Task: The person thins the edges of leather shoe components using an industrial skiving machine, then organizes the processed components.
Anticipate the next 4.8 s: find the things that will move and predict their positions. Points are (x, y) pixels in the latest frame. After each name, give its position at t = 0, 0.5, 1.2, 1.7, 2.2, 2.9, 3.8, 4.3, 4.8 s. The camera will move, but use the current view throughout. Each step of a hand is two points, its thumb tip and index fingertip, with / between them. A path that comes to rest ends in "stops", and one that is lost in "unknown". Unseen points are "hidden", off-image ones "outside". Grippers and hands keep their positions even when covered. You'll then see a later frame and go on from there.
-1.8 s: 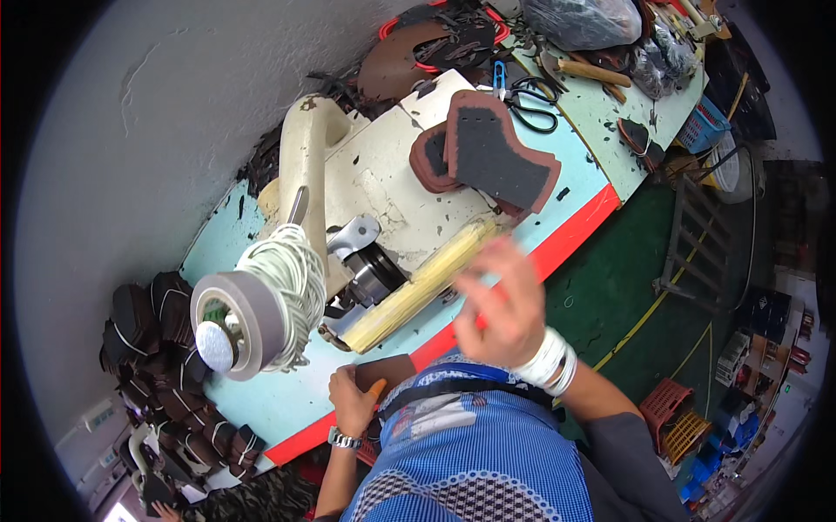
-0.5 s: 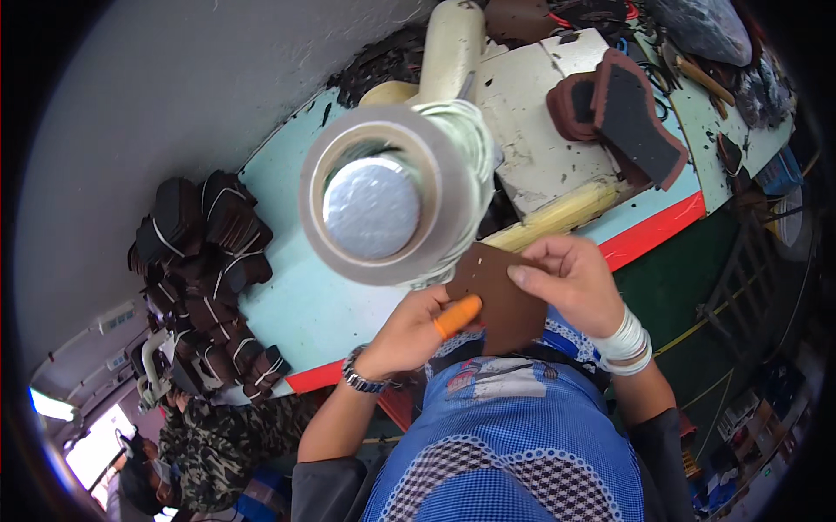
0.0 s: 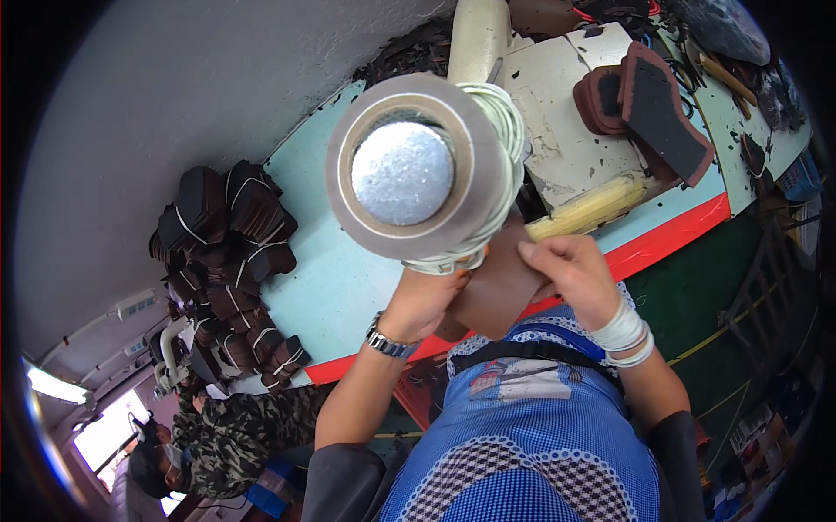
brown leather shoe piece: (496, 281) (583, 156) (660, 108) (660, 108) (660, 108) (660, 108) hidden hidden hidden
brown leather shoe piece: (451, 328) (451, 328) (460, 333) (487, 274) (507, 289) (499, 237) (666, 120) stops
brown leather shoe piece: hidden hidden hidden (467, 315) (467, 315) (467, 315) (469, 312) (479, 297) (513, 249)
left hand: (471, 243)/(480, 256) (422, 274)/(424, 284) (443, 337)/(436, 335) (428, 242)/(425, 240) (477, 282)/(485, 294) (426, 237)/(433, 228) (450, 321)/(435, 313) (443, 297)/(449, 297) (461, 243)/(465, 246)
right hand: (524, 245)/(514, 263) (583, 215)/(586, 200) (485, 325)/(487, 308) (508, 248)/(514, 260) (530, 275)/(531, 284) (519, 258)/(511, 278) (647, 157)/(697, 126) (510, 299)/(515, 305) (530, 230)/(536, 241)

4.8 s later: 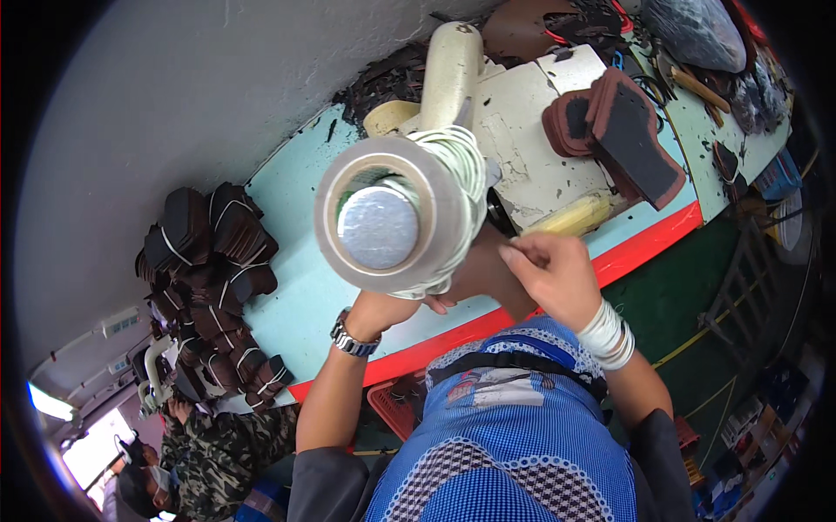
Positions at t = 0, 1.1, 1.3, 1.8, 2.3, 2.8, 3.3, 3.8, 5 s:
brown leather shoe piece: (490, 268) (522, 219) (528, 209) (603, 142) (603, 142) hidden hidden hidden hidden
stack of skived leather pieces: (611, 137) (611, 137) (611, 137) (611, 137) (611, 137) (590, 122) (611, 156) (512, 330) (316, 375)
left hand: (440, 262)/(445, 265) (412, 291)/(418, 247) (409, 282)/(404, 274) (433, 334)/(435, 333) (535, 282)/(539, 261) (518, 153)/(519, 155) (584, 125)/(578, 112) (527, 380)/(441, 299) (314, 412)/(302, 408)
right hand: (505, 249)/(511, 259) (508, 271)/(485, 297) (518, 245)/(515, 237) (522, 297)/(521, 276) (625, 244)/(638, 231) (597, 169)/(619, 83) (682, 150)/(657, 120) (533, 369)/(512, 300) (330, 397)/(321, 355)

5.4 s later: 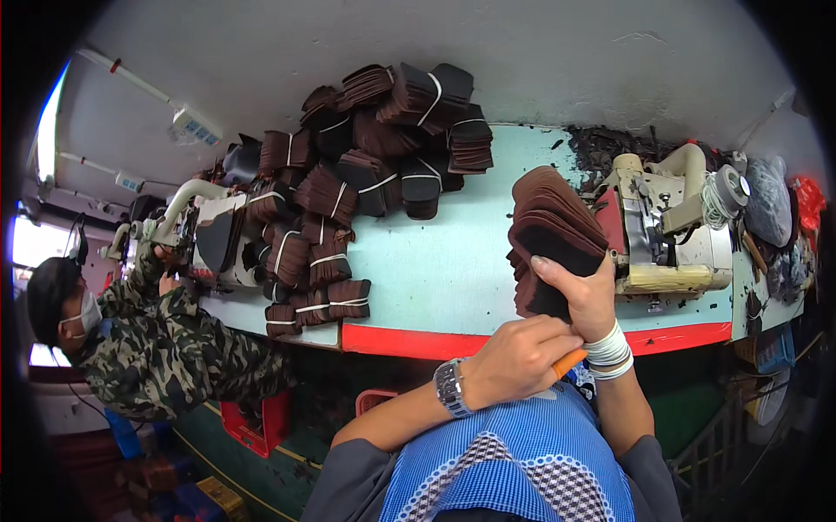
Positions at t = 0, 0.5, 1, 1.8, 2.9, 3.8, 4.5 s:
stack of skived leather pieces: (555, 241) (521, 219) (522, 271) (437, 276) (518, 333) (394, 454) (394, 454)
white elastic band: hidden (549, 325) (482, 287) (471, 311) (520, 325) (390, 454) (390, 454)
bundle of unskived leather pieces: (470, 141) (470, 141) (470, 141) (470, 141) (470, 141) (470, 141) (439, 103)
white elastic band: (470, 121) (470, 121) (470, 121) (470, 121) hidden hidden (442, 122)
left hand: (573, 355)/(576, 342) (548, 339)/(547, 331) (464, 258)/(450, 258) (412, 332)/(423, 283) (487, 404)/(458, 368) (423, 380)/(421, 380) (452, 223)/(451, 216)
right hand: (538, 263)/(546, 230) (530, 255)/(547, 210) (551, 313)/(550, 240) (592, 316)/(591, 319) (499, 367)/(486, 338) (475, 295)/(477, 291) (436, 124)/(431, 70)

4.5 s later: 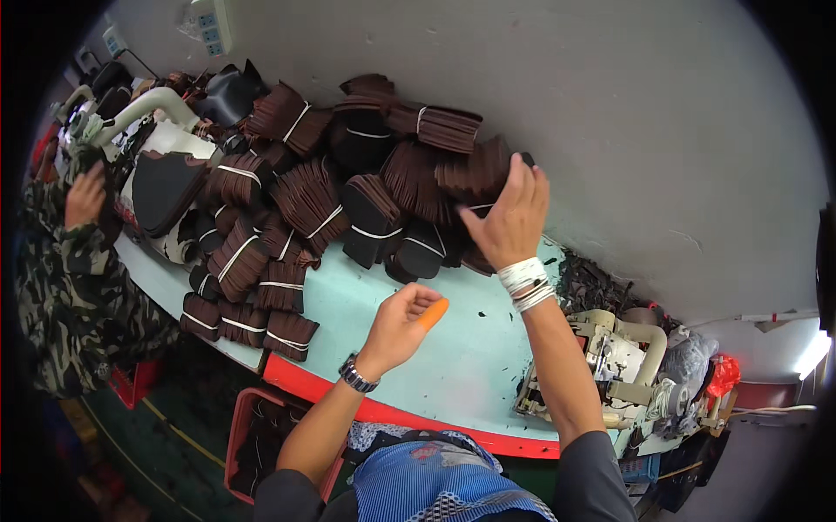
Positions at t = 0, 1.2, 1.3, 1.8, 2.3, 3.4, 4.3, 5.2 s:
bundle of unskived leather pieces: (483, 176) (434, 487) (436, 493) (447, 512) (466, 491) (435, 473) (437, 418) (418, 453)
white elastic band: (481, 206) (436, 493) (442, 498) (454, 517) (457, 499) (437, 475) (438, 421) (413, 457)
left hand: (434, 309)/(435, 300) outside/(436, 483) outside/(440, 489) outside/(449, 517) outside/(446, 500) (428, 509)/(440, 494) (451, 459)/(414, 405) (399, 497)/(412, 394)
right hand: (472, 203)/(515, 156) (481, 506)/(478, 504) (486, 511)/(486, 510) outside (495, 521)/(498, 449) (473, 491)/(479, 496) (479, 455)/(488, 449) (539, 448)/(543, 456)

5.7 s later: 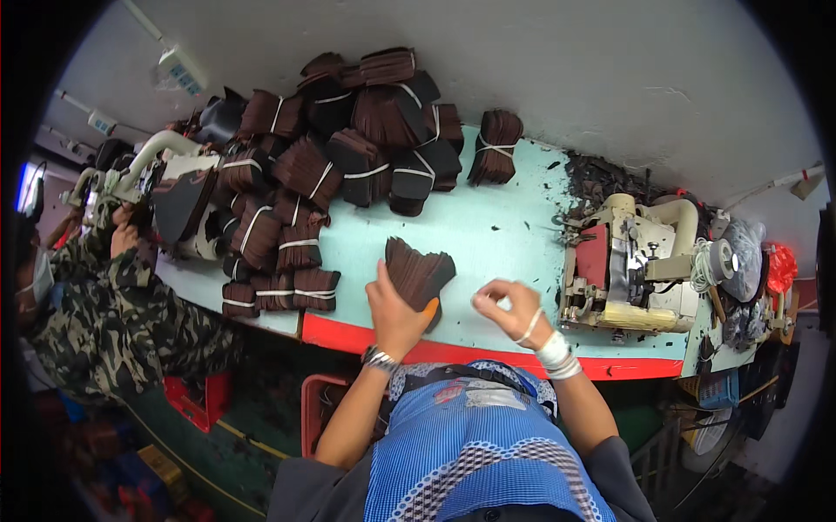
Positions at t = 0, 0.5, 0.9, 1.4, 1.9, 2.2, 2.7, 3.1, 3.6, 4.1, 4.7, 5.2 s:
bundle of unskived leather pieces: (418, 277) (423, 294) (414, 288) (390, 297) (396, 301) (397, 297) (386, 320) (384, 320) (385, 316) (388, 317) (391, 318) (384, 315)
brown leather shoe piece: hidden hidden (471, 312) (505, 298) (505, 298) (505, 298) (505, 298) (505, 298) (505, 298) (505, 298) (505, 298) hidden
brown leather shoe piece: hidden hidden hidden hidden (425, 293) (431, 286) (439, 268) stops
brown leather shoe piece: hidden hidden hidden hidden hidden hidden (407, 315) (498, 276) stops
brown leather shoe piece: hidden hidden hidden hidden hidden hidden hidden hidden (407, 311) (462, 248) (447, 271) (447, 271)
brown leather shoe piece: hidden hidden hidden hidden hidden hidden hidden hidden hidden hidden (417, 307) (447, 251)
left hand: (432, 303)/(374, 262) (427, 288)/(391, 297) (433, 294)/(378, 279) (398, 302)/(378, 295) (404, 295)/(362, 291) (408, 309)/(364, 284) (383, 305)/(378, 299) (389, 317)/(360, 300) (386, 307)/(378, 306) (391, 315)/(360, 310) (399, 311)/(365, 300) (387, 309)/(386, 304)
right hand: (475, 302)/(487, 281) (446, 293)/(439, 307) (442, 304)/(442, 310) (403, 334)/(424, 308) (418, 317)/(426, 309) (436, 307)/(437, 288) (413, 311)/(413, 321) (511, 275)/(514, 270) (402, 323)/(414, 315) (447, 278)/(452, 265) (419, 313)/(420, 312) (388, 327)/(412, 315)

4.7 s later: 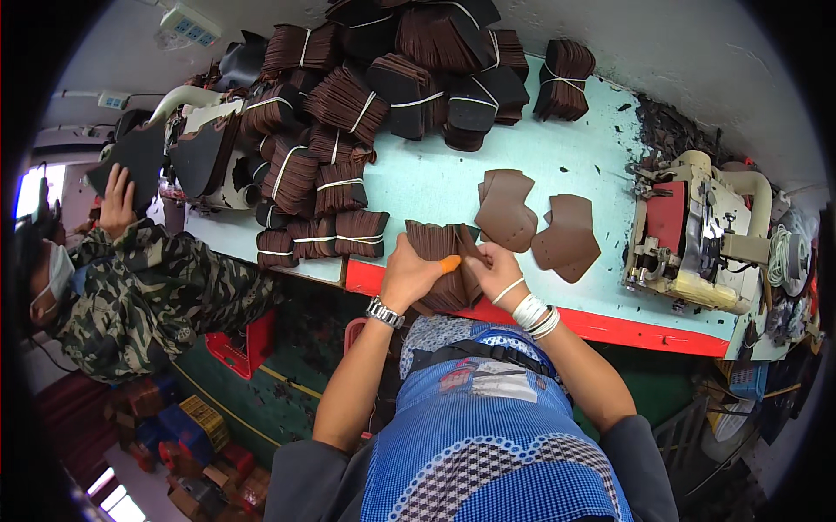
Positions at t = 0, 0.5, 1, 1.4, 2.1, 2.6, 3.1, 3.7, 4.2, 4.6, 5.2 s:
bundle of unskived leather pieces: (441, 265) (434, 263) (438, 266) (448, 263) (454, 250) (443, 259) (455, 258) (433, 237) (446, 239) (444, 246) (466, 245)
brown leather shoe piece: (470, 254) (507, 194) (507, 194) (507, 194) hidden hidden hidden hidden hidden hidden hidden
brown leather shoe piece: hidden (457, 251) (476, 232) (515, 200) (515, 200) (515, 200) (515, 200) hidden hidden hidden hidden
brown leather shoe piece: hidden hidden hidden hidden hidden hidden (487, 245) (520, 196) (517, 200) hidden hidden
brown leather shoe piece: hidden hidden hidden hidden hidden hidden hidden hidden (476, 228) (519, 226) (563, 227)
left hand: (451, 258)/(412, 245) (437, 256)/(436, 250) (442, 257)/(436, 248) (435, 251)/(432, 247) (464, 247)/(463, 221) (445, 244)/(460, 234) (450, 244)/(465, 238) (431, 215)/(443, 212) (451, 221)/(459, 213) (448, 224)/(460, 215) (470, 219)/(482, 214)
right hand: (472, 260)/(473, 258) (439, 277)/(464, 262) (496, 251)/(494, 235) (465, 252)/(473, 259) (478, 255)/(478, 247) (460, 282)/(474, 254) (466, 262)/(473, 262) (510, 224)/(515, 207) (465, 246)/(479, 253) (543, 227)/(539, 230) (494, 237)/(497, 251)

